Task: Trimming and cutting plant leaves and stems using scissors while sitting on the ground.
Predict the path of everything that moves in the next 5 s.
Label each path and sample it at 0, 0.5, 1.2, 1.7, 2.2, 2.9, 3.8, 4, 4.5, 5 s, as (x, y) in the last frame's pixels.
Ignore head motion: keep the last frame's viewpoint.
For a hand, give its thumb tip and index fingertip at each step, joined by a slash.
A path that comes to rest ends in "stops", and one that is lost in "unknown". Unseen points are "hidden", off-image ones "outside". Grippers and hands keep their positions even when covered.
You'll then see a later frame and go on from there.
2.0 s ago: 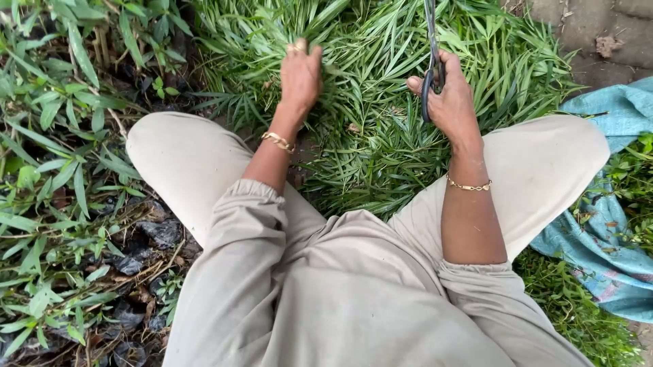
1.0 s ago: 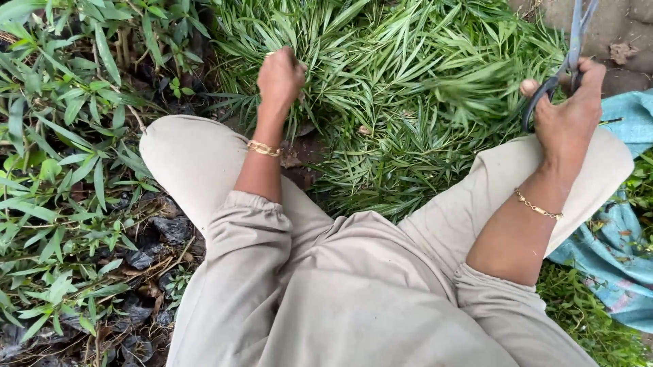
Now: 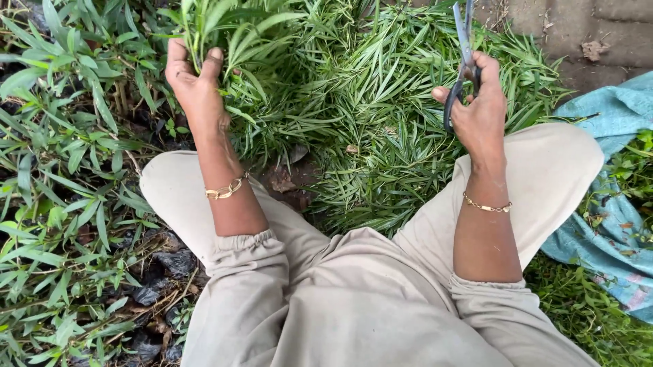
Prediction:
black-handled scissors: (465, 67) (453, 94) (593, 102) (590, 103) (528, 108) (607, 82) (457, 115) (455, 117) (476, 124) (488, 81)
bunch of narrow-leaved stems: (225, 36) (428, 54) (585, 78) (571, 87) (522, 84) (408, 38) (431, 25) (440, 24) (438, 32) (409, 101)
left hand: (219, 53)/(206, 42) (392, 99)/(381, 72) (361, 86)/(366, 61) (373, 138)/(377, 137) (440, 143)/(443, 125) (391, 90)/(390, 94) (384, 99)/(388, 83) (386, 97)/(388, 84) (398, 110)/(402, 101) (414, 163)/(402, 132)
right hand: (430, 92)/(468, 56) (446, 89)/(446, 80) (589, 92)/(602, 78) (592, 95)/(600, 86) (513, 98)/(528, 70) (568, 83)/(603, 59) (435, 151)/(444, 111) (438, 154)/(445, 113) (460, 155)/(463, 123) (457, 114)/(472, 70)

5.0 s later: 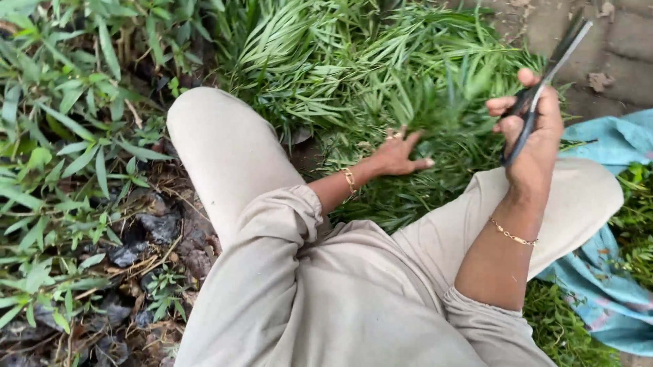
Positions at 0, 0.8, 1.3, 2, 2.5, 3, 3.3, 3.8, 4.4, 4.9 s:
black-handled scissors: (539, 90) (441, 88) (455, 85) (562, 98) (409, 103) (543, 110) (585, 105) (563, 105) (479, 100) (491, 100)
handful of green leafy cuttings: hidden (284, 31) outside (437, 85) (417, 107) hidden hidden hidden hidden hidden
green leafy sprig: hidden hidden hidden hidden hidden (380, 115) (466, 85) (395, 119) (415, 62) (426, 97)
left hand: (431, 164)/(424, 132) (277, 95)/(278, 63) (235, 7)/outside (404, 97)/(397, 69) (335, 108)/(337, 99) (355, 118)/(347, 117) (415, 85)/(427, 79) (390, 123)/(402, 122) (403, 69)/(408, 40) (371, 86)/(381, 83)
right hand: (501, 116)/(523, 76) (417, 99)/(440, 91) (430, 95)/(457, 85) (557, 87)/(567, 77) (406, 123)/(419, 105) (521, 127)/(551, 110) (555, 102)/(598, 92) (532, 105)/(584, 88) (441, 117)/(465, 94) (455, 129)/(472, 98)

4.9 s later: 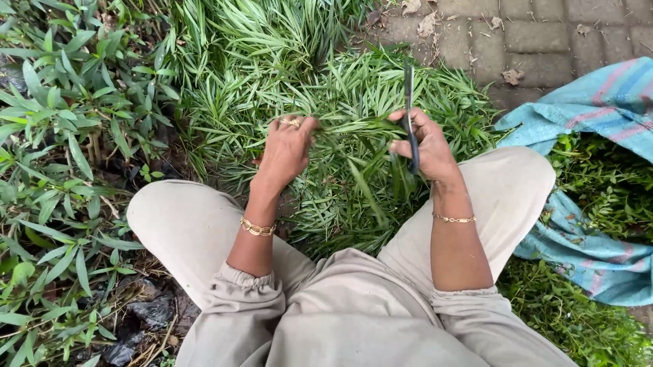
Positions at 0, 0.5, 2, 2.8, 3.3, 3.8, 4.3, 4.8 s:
black-handled scissors: (409, 117) (439, 104) (507, 116) (367, 129) (369, 127) (441, 109) (452, 117) (375, 126)
green leafy sprig: (357, 131) (329, 57) (427, 148) hidden hidden hidden hidden hidden
bunch of long-leaved stems: hidden hidden hidden (255, 96) (260, 64) (330, 97) (323, 126) (321, 137)
left hand: (309, 135)/(316, 130) (312, 123)/(316, 123) (397, 198)/(404, 194) (270, 138)/(265, 98) (221, 79)/(233, 65) (261, 71)/(256, 60) (313, 163)/(310, 149) (284, 157)/(286, 152)
right hand: (390, 149)/(394, 120) (407, 119)/(428, 87) (494, 117)/(513, 94) (354, 145)/(370, 132) (355, 138)/(373, 127) (430, 123)/(444, 107) (429, 125)/(450, 107) (377, 147)/(381, 125)

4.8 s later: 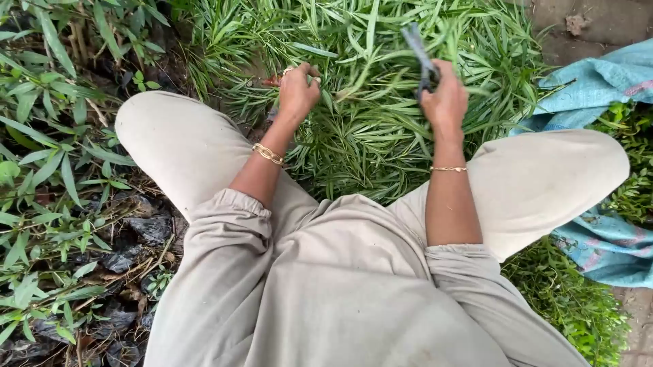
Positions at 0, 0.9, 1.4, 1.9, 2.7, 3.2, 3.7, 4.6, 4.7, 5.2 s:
black-handled scissors: (424, 63) (442, 96) (403, 93) (404, 92) (547, 100) (367, 99) (378, 74) (464, 78) (432, 89) (380, 89)
bunch of long-leaved stems: (357, 66) (376, 11) (406, 19) (401, 25) (445, 88) hidden hidden hidden hidden hidden
stem with narrow leaves: hidden hidden hidden hidden hidden hidden hidden (326, 12) (329, 5) (377, 9)
left hand: (312, 84)/(315, 78) (355, 72)/(348, 68) (357, 68)/(352, 65) (363, 69)/(359, 67) (354, 76)/(355, 69) (293, 102)/(296, 71) (314, 125)/(311, 114) (309, 51)/(307, 43) (313, 50)/(310, 43) (336, 61)/(330, 59)
right hand: (420, 89)/(432, 63) (400, 111)/(442, 68) (380, 122)/(402, 89) (381, 120)/(401, 111) (537, 77)/(593, 79) (374, 109)/(371, 93) (353, 95)/(386, 67) (433, 77)/(470, 55) (395, 98)/(430, 67) (360, 120)/(378, 90)

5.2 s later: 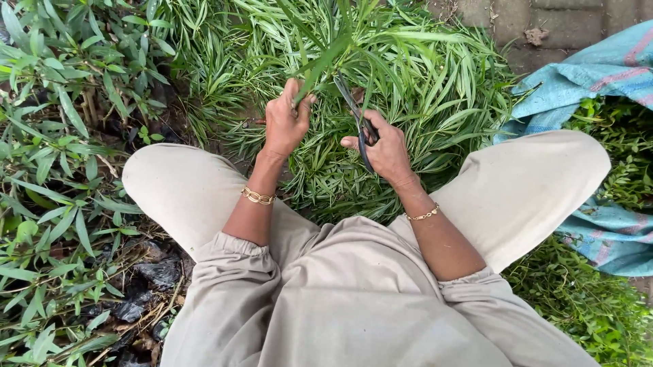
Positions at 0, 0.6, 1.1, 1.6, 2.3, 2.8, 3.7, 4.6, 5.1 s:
black-handled scissors: (357, 114) (357, 118) (369, 111) (384, 102) (401, 81) (425, 77) (451, 75) (455, 77) (422, 87)
stem with narrow leaves: (342, 46) (341, 44) (346, 72) hidden hidden hidden hidden hidden hidden
thin sparsely leaved stem: hidden hidden hidden hidden hidden (387, 77) (408, 88) (343, 98) (348, 68)
left hand: (312, 95)/(306, 94) (318, 102)/(315, 102) (330, 99)/(327, 93) (354, 153)/(359, 151) (308, 130)/(304, 128) (337, 125)/(342, 114) (349, 116)/(357, 118) (314, 135)/(315, 128) (321, 102)/(319, 100)
right hand: (343, 144)/(355, 115) (344, 146)/(352, 119) (352, 137)/(360, 108) (357, 114)/(388, 80) (389, 103)/(406, 81) (427, 75)/(417, 74) (417, 89)/(430, 67) (423, 92)/(441, 69) (416, 107)/(404, 80)

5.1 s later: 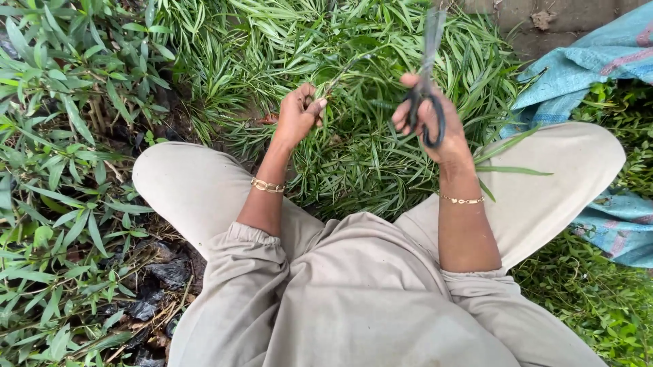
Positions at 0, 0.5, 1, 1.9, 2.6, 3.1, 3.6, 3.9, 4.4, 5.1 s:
black-handled scissors: (424, 82) (372, 118) (381, 119) (325, 63) (412, 66) (433, 8) (433, 45) (421, 50) (426, 48) (348, 113)
thin sparsely leaved stem: (349, 66) (360, 56) (372, 64) hidden hidden hidden hidden hidden hidden hidden
fan-shaped leafy sprig: hidden hidden hidden hidden outside outside (387, 35) (373, 65) (292, 47) (306, 47)
left hand: (323, 102)/(321, 100) (333, 97)/(328, 99) (354, 105)/(350, 107) (319, 161)/(308, 158) (294, 29)/outside outside (355, 107)/(354, 80) (343, 120)/(339, 106) (320, 114)/(316, 106) (306, 105)/(303, 94)
right hand: (419, 102)/(407, 76) (367, 141)/(365, 124) (372, 142)/(374, 124) (334, 89)/(335, 58) (417, 94)/(416, 67) (424, 48)/(436, 2) (407, 75)/(413, 44) (392, 88)/(399, 51) (425, 78)/(431, 57) (341, 152)/(349, 112)

